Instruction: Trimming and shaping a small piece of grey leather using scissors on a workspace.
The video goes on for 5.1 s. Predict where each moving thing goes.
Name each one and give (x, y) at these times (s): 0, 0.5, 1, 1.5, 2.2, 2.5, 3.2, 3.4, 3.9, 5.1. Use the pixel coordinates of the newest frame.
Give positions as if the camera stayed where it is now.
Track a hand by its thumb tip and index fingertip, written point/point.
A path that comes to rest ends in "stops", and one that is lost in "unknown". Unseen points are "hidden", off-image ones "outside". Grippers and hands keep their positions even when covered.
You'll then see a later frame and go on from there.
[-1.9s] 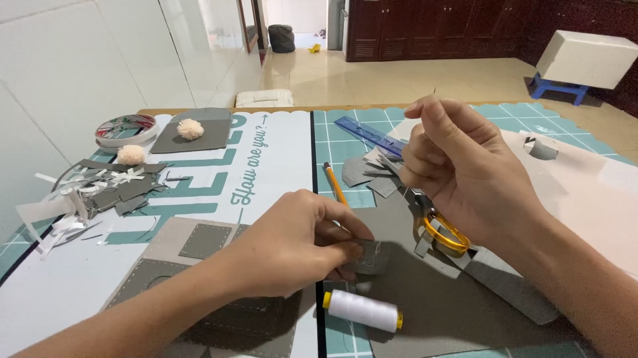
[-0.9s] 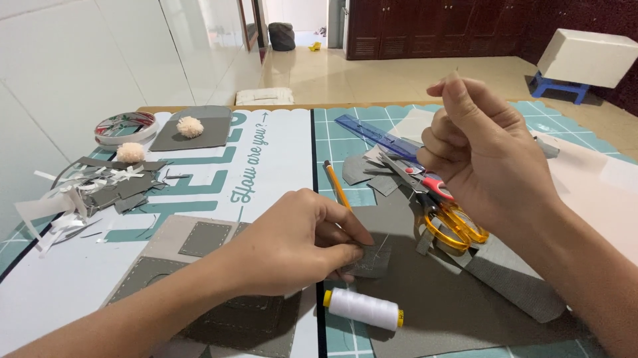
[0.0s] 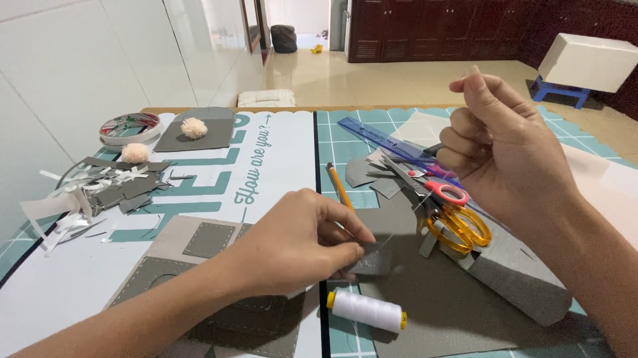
small grey leather piece: (373, 261) (347, 197) (349, 192) (351, 185) (362, 186) (360, 189) (360, 199) (367, 200) (367, 214) (357, 213)
sewing needle with white thread: (474, 68) (360, 210) (353, 207) (359, 187) (365, 190) (363, 193) hidden hidden hidden (364, 205)
left hand: (359, 250)/(372, 251) (343, 192)/(347, 189) (346, 186)/(350, 183) (349, 179)/(347, 170) (352, 193)/(350, 181) (347, 195)/(352, 187) (345, 195)/(355, 185) (352, 201)/(367, 180) (354, 199)/(356, 196) (358, 197)/(361, 174)
right hand: (473, 75)/(460, 90) (363, 216)/(368, 236) (352, 217)/(377, 245) (367, 192)/(344, 191) (370, 188)/(364, 202) (369, 193)/(358, 204) (372, 189)/(362, 201) (383, 184)/(367, 194) (380, 190)/(388, 206) (375, 198)/(361, 212)

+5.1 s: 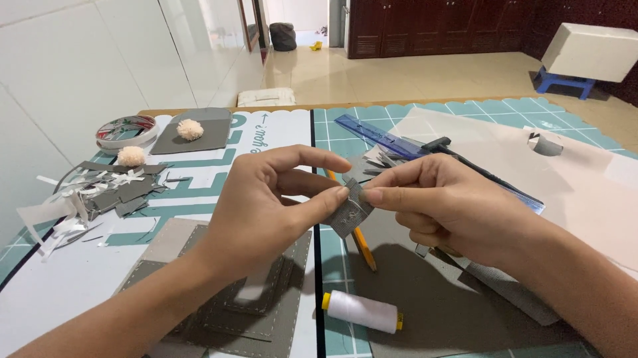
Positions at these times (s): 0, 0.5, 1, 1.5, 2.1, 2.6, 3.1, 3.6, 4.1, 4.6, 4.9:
small grey leather piece: (349, 211) (347, 211) (329, 180) (322, 168) (331, 155) (327, 154) (336, 167) stops
sewing needle with white thread: (357, 203) (352, 204) (348, 186) (371, 159) (342, 187) (333, 178) (338, 182) stops
left hand: (349, 195)/(352, 172) (348, 197)/(347, 174) (317, 164)/(269, 171) (311, 160)/(273, 162) (319, 156)/(317, 133) (314, 154)/(312, 130) (323, 165)/(325, 151) (325, 165)/(327, 153) (325, 166)/(323, 154) (326, 169)/(328, 157) (324, 166)/(322, 153)
right hand: (368, 196)/(354, 210) (362, 194)/(348, 205) (363, 189)/(351, 203) (382, 165)/(365, 166) (355, 183)/(353, 211) (366, 175)/(363, 186) (344, 189)/(353, 206) (345, 190)/(352, 207) (347, 188)/(354, 206) (348, 186)/(355, 207) (346, 185)/(351, 201)

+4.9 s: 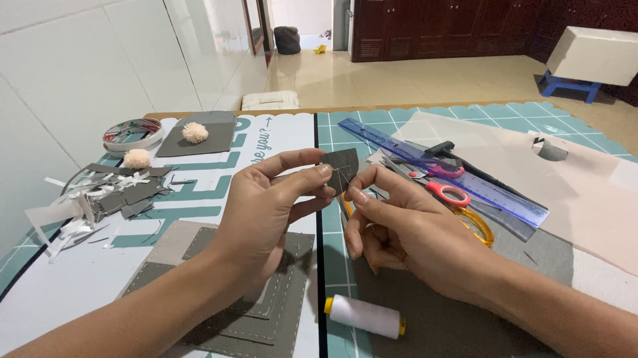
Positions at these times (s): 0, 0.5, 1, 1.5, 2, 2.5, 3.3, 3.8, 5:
small grey leather piece: (342, 169) (341, 167) (342, 167) (341, 170) (348, 175) (352, 178) (357, 181) (350, 170) (349, 162)
left hand: (329, 170)/(327, 157) (328, 169)/(324, 159) (331, 171)/(325, 161) (325, 171)/(291, 164) (333, 178)/(293, 171) (339, 181)/(297, 171) (345, 185)/(302, 181) (333, 175)/(288, 171) (329, 171)/(284, 167)
right hand: (350, 189)/(356, 205) (353, 189)/(355, 202) (353, 189)/(354, 202) (353, 187)/(358, 203) (357, 185)/(364, 200) (366, 185)/(374, 189) (374, 177)/(378, 185) (371, 192)/(353, 196) (374, 200)/(342, 189)

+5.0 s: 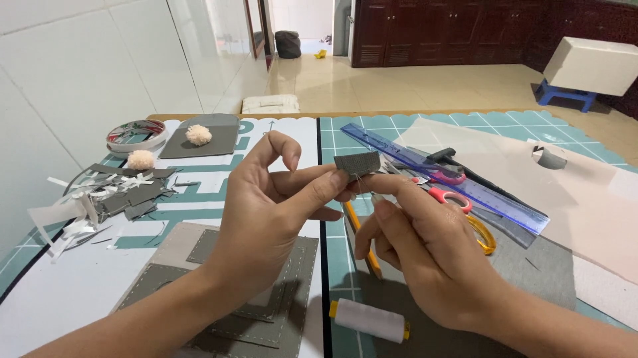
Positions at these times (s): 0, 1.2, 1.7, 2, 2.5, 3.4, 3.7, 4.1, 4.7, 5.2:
small grey leather piece: (358, 167) (359, 166) (359, 167) (360, 170) (359, 168) (359, 169) (360, 171) (359, 172) (363, 174) (372, 182)
left hand: (338, 175)/(293, 171) (340, 178)/(295, 173) (342, 178)/(298, 176) (342, 180)/(300, 177) (340, 179)/(300, 174) (342, 179)/(299, 177) (344, 178)/(298, 181) (342, 178)/(297, 181) (347, 181)/(297, 184) (356, 192)/(296, 192)
right hand: (382, 205)/(349, 194) (385, 207)/(356, 198) (382, 206)/(357, 204) (382, 206)/(361, 207) (384, 210)/(357, 202) (382, 205)/(359, 206) (384, 202)/(363, 205) (383, 202)/(362, 205) (380, 201)/(364, 209) (381, 202)/(388, 216)

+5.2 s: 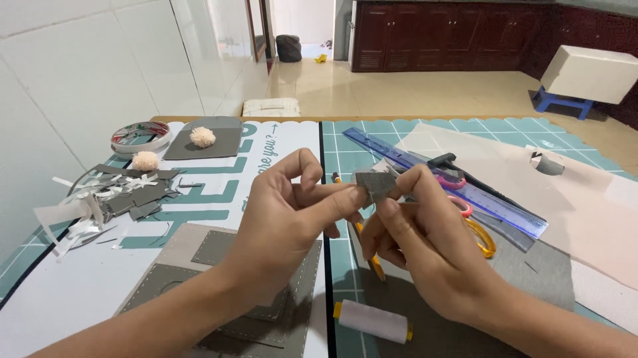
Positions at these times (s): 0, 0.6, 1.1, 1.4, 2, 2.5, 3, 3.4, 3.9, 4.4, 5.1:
small grey leather piece: (376, 185) (367, 180) (371, 214) (375, 227) (366, 213) (360, 201) (360, 212) (363, 226) (359, 220) (353, 207) (353, 191)
sewing needle with white thread: hidden hidden hidden (389, 167) (444, 122) hidden hidden hidden hidden (463, 103) (358, 208)
left hand: (360, 194)/(302, 194) (352, 186)/(299, 192) (356, 210)/(311, 201) (358, 217)/(312, 201) (352, 204)/(304, 189) (345, 190)/(298, 180) (348, 193)/(300, 180) (355, 212)/(313, 190) (347, 213)/(309, 194) (339, 198)/(296, 187) (339, 192)/(306, 195)
right hand: (384, 205)/(391, 218) (375, 192)/(371, 204) (369, 197)/(365, 203) (411, 151)/(415, 171) (446, 136)/(441, 117) (392, 198)/(388, 202) (379, 239)/(352, 195) (382, 250)/(358, 246) (445, 142)/(451, 156) (464, 107)/(467, 129) (363, 217)/(361, 231)

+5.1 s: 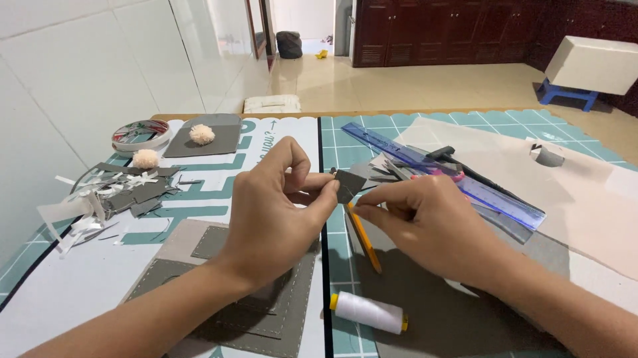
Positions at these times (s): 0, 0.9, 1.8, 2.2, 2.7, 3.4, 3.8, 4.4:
small grey leather piece: (347, 186) (359, 187) (351, 200) (347, 191) (354, 225) (332, 214) (322, 208) (312, 190)
sewing needle with white thread: (354, 203) hidden hidden hidden hidden (383, 191) (380, 190) hidden
gold-handled scissors: (453, 252) (453, 252) (453, 252) (453, 252) (453, 252) (453, 252) (440, 217) (442, 167)
left hand: (334, 187)/(300, 190) (368, 213)/(325, 175) (356, 206)/(362, 193) (343, 191)/(344, 177) (358, 228)/(370, 219) (335, 199)/(325, 210) (325, 193)/(327, 201) (315, 171)/(317, 178)
right hand: (359, 212)/(357, 226) (378, 180)/(365, 192) (373, 190)/(363, 198) (382, 191)/(368, 201) (363, 215)/(354, 237) (387, 184)/(371, 166) (457, 222)/(432, 204) (462, 187)/(448, 157)

